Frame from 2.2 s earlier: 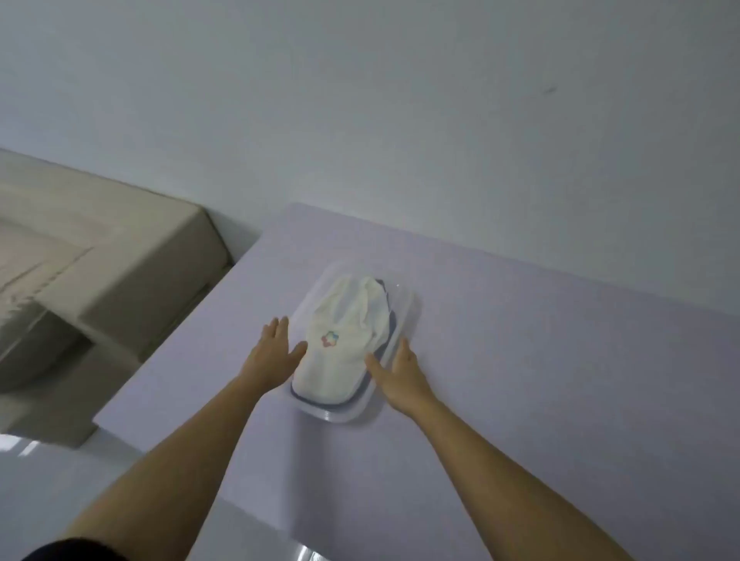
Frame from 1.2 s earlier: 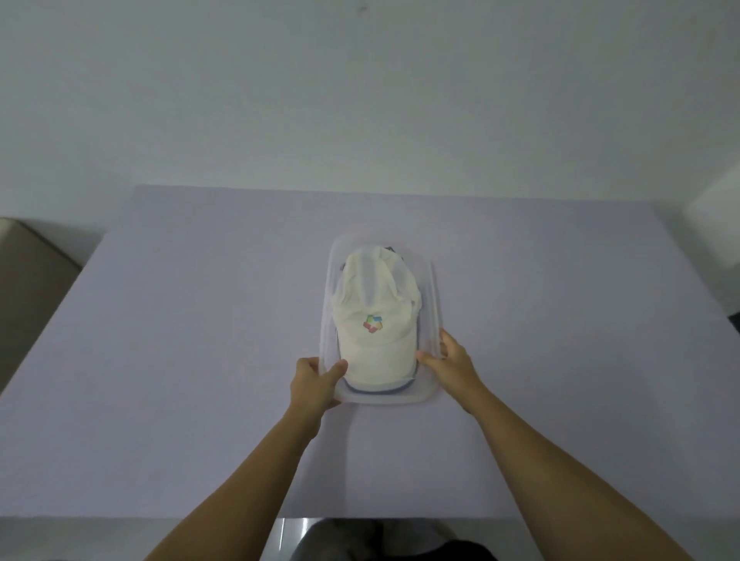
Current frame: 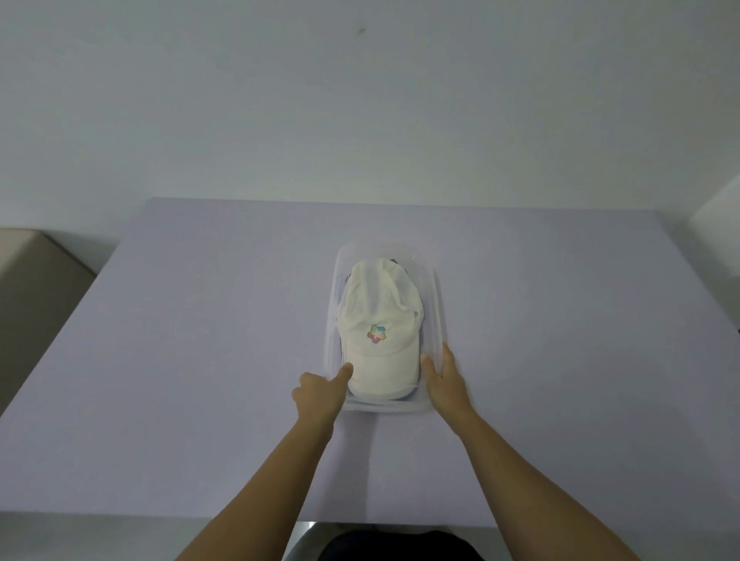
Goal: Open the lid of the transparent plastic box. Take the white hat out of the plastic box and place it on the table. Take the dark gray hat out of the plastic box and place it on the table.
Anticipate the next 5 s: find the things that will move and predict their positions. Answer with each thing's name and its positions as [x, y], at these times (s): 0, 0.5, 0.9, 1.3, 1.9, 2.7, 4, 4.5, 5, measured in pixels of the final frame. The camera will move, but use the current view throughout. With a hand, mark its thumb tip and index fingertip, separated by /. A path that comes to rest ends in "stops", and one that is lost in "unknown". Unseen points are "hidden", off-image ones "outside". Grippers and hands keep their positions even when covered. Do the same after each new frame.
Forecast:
transparent plastic lid: [382, 324] [319, 285] [275, 330] [284, 335] stops
white cap with colorful logo: [380, 329] [380, 329] [380, 329] [380, 329] [377, 327] [420, 241] [470, 241] stops
left hand: [347, 363]/[328, 386] [264, 330]/[255, 321] [222, 364]/[221, 352] [245, 379]/[227, 368] [320, 319]/[303, 301] [335, 315]/[325, 300] stops
right hand: [425, 353]/[441, 341] [430, 374]/[441, 338] [438, 385]/[440, 336] [434, 385]/[436, 335] [399, 394]/[376, 331] [460, 295]/[460, 251] [404, 379]/[368, 332] [392, 383]/[380, 322] [389, 390]/[377, 333]

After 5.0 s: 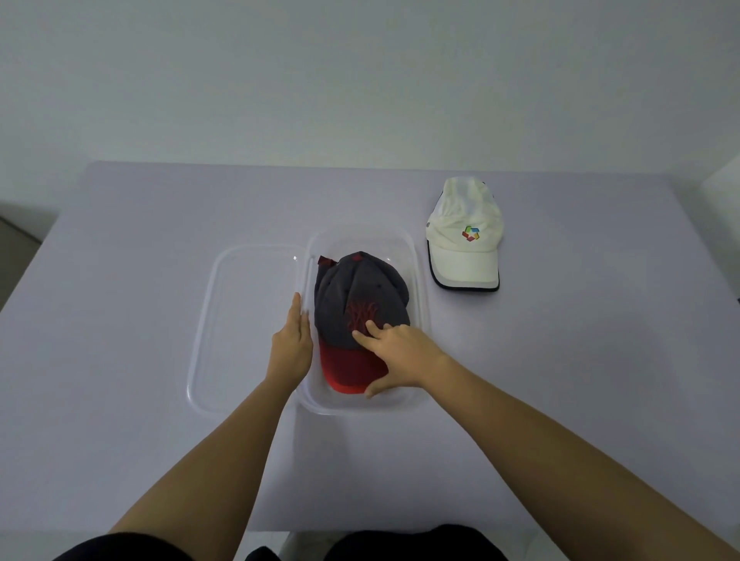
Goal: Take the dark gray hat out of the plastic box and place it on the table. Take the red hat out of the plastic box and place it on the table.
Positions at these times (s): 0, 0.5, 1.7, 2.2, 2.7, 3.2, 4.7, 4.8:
dark gray cap with maroon brim: [361, 318] [361, 281] [482, 339] [483, 345] [483, 345] [483, 345] [496, 339] [494, 340]
red cap with black patch: [346, 386] [346, 386] [346, 386] [349, 317] [342, 283] [667, 197] [632, 337] [632, 337]
left hand: [303, 311]/[294, 291] [304, 310]/[295, 292] [306, 312]/[297, 292] [303, 309]/[295, 291] [294, 279]/[295, 270] [512, 187]/[536, 229] [504, 406]/[478, 362] [498, 420]/[479, 363]
right hand: [366, 393]/[354, 327] [407, 333]/[381, 283] [482, 411]/[477, 349] [388, 383]/[357, 318] [383, 333]/[384, 280] [590, 326]/[629, 256] [517, 408]/[532, 362] [520, 403]/[529, 368]

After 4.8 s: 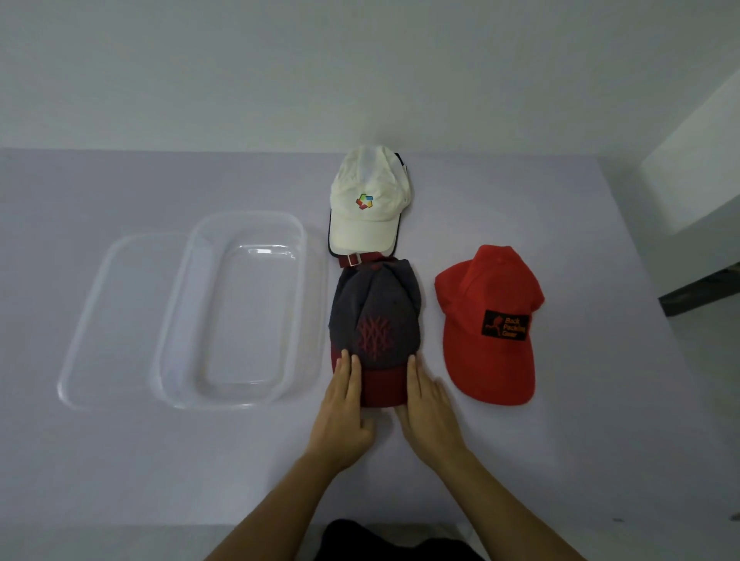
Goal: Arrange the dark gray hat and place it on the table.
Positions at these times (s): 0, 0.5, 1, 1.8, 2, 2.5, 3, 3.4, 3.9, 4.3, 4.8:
dark gray cap with maroon brim: [375, 331] [381, 315] [359, 305] [368, 284] [365, 291] [361, 288] [376, 307] [359, 314] [371, 355] [405, 378] [408, 381]
left hand: [367, 414]/[353, 355] [362, 387]/[385, 336] [366, 361]/[374, 306] [333, 332]/[314, 260] [355, 334]/[336, 275] [339, 341]/[362, 280] [295, 341]/[283, 253] [304, 207]/[344, 205] [329, 231]/[370, 230] [360, 273]/[379, 286] [372, 285]/[367, 320]
right hand: [395, 396]/[414, 360] [414, 366]/[437, 312] [380, 348]/[386, 307] [393, 347]/[408, 278] [378, 346]/[395, 278] [388, 334]/[411, 277] [403, 349]/[418, 288] [396, 368]/[399, 316] [417, 308]/[400, 277] [436, 317]/[434, 284] [426, 334]/[423, 322]

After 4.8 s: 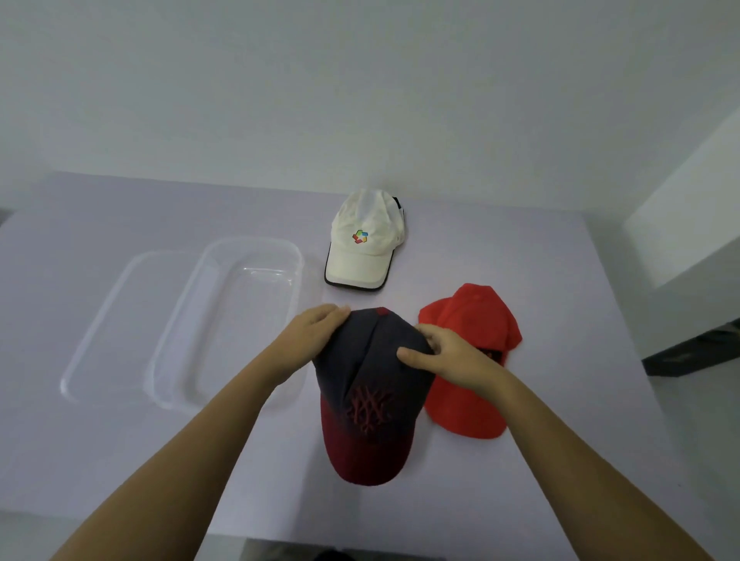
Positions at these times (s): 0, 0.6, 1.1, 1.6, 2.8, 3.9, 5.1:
dark gray cap with maroon brim: [371, 393] [355, 363] [357, 368] [356, 377] [349, 372] stops
left hand: [350, 306]/[344, 337] [371, 312]/[372, 324] [361, 295]/[363, 323] [358, 305]/[356, 331] [338, 309]/[334, 322] [321, 309]/[316, 296] [446, 382]/[434, 376]
right hand: [393, 354]/[394, 344] [369, 337]/[378, 322] [390, 309]/[386, 327] [384, 313]/[375, 332] [375, 315]/[378, 329] [399, 306]/[394, 297] [508, 383]/[494, 390]

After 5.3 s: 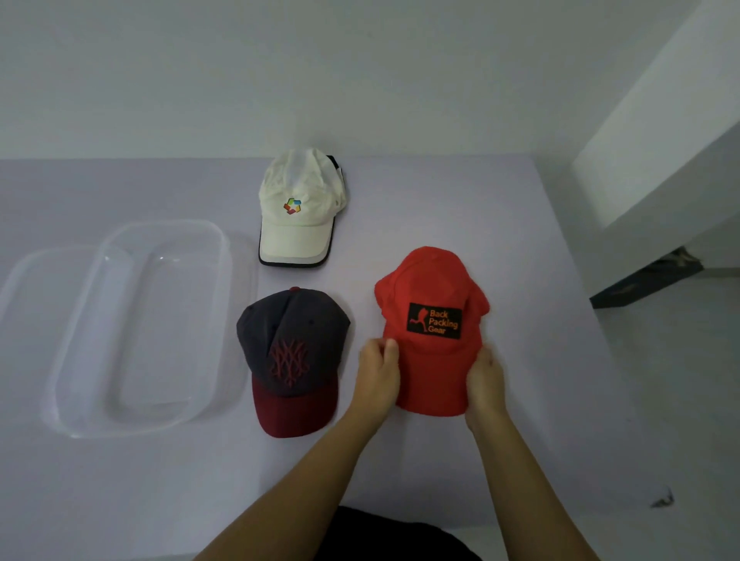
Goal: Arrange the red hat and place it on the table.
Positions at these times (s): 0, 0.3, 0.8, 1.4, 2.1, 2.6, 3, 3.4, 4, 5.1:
red cap with black patch: [431, 329] [426, 313] [413, 314] [419, 336] [431, 380] [412, 371] [409, 369] [411, 364] stops
left hand: [388, 333]/[394, 338] [374, 309]/[405, 328] [382, 313]/[409, 322] [397, 277]/[404, 267] [434, 306]/[434, 299] [425, 309]/[422, 307] [403, 297]/[394, 315] [397, 287]/[390, 309] [399, 287]/[392, 307] [423, 281]/[411, 297]
right hand: [485, 346]/[462, 343] [472, 315]/[439, 326] [460, 312]/[424, 322] [489, 316]/[473, 329] [449, 330]/[453, 309] [449, 312]/[439, 328] [440, 311]/[435, 319] [428, 291]/[436, 317] [426, 293]/[415, 299] [460, 307]/[437, 316]

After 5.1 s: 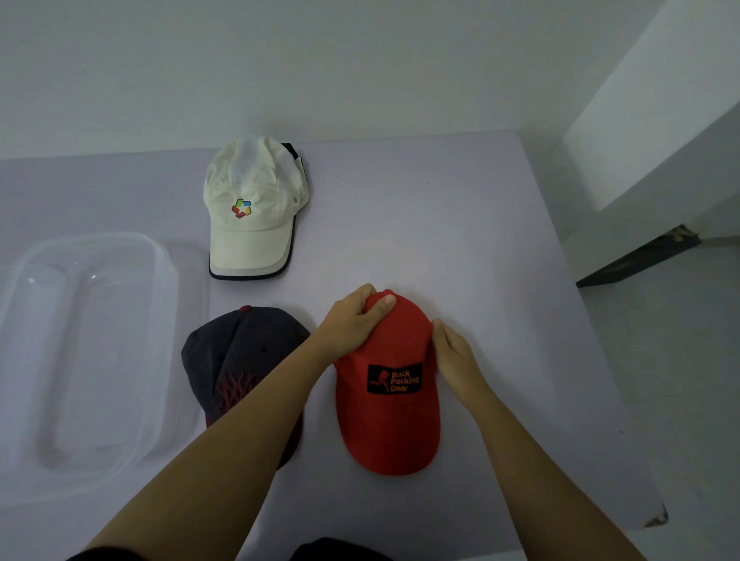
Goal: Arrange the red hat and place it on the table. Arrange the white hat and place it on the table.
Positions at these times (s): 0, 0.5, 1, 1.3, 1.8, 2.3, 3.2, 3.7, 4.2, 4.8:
white cap with colorful logo: [253, 208] [253, 208] [253, 208] [253, 208] [253, 208] [253, 208] [242, 196] [222, 158] [234, 182] [200, 183]
left hand: [391, 293]/[378, 313] [384, 295]/[370, 313] [350, 294]/[351, 311] [323, 328]/[331, 327] [331, 330]/[333, 354] [276, 257]/[292, 250] [226, 266]/[223, 220] [202, 218]/[175, 150] [212, 257]/[171, 189] [148, 229]/[168, 197]
right hand: [435, 319]/[411, 329] [428, 316]/[406, 335] [429, 308]/[434, 344] [436, 318]/[432, 342] [431, 321]/[428, 342] [416, 249]/[410, 245] [263, 280]/[275, 224] [258, 218]/[257, 152] [279, 240]/[277, 160] [191, 249]/[240, 186]

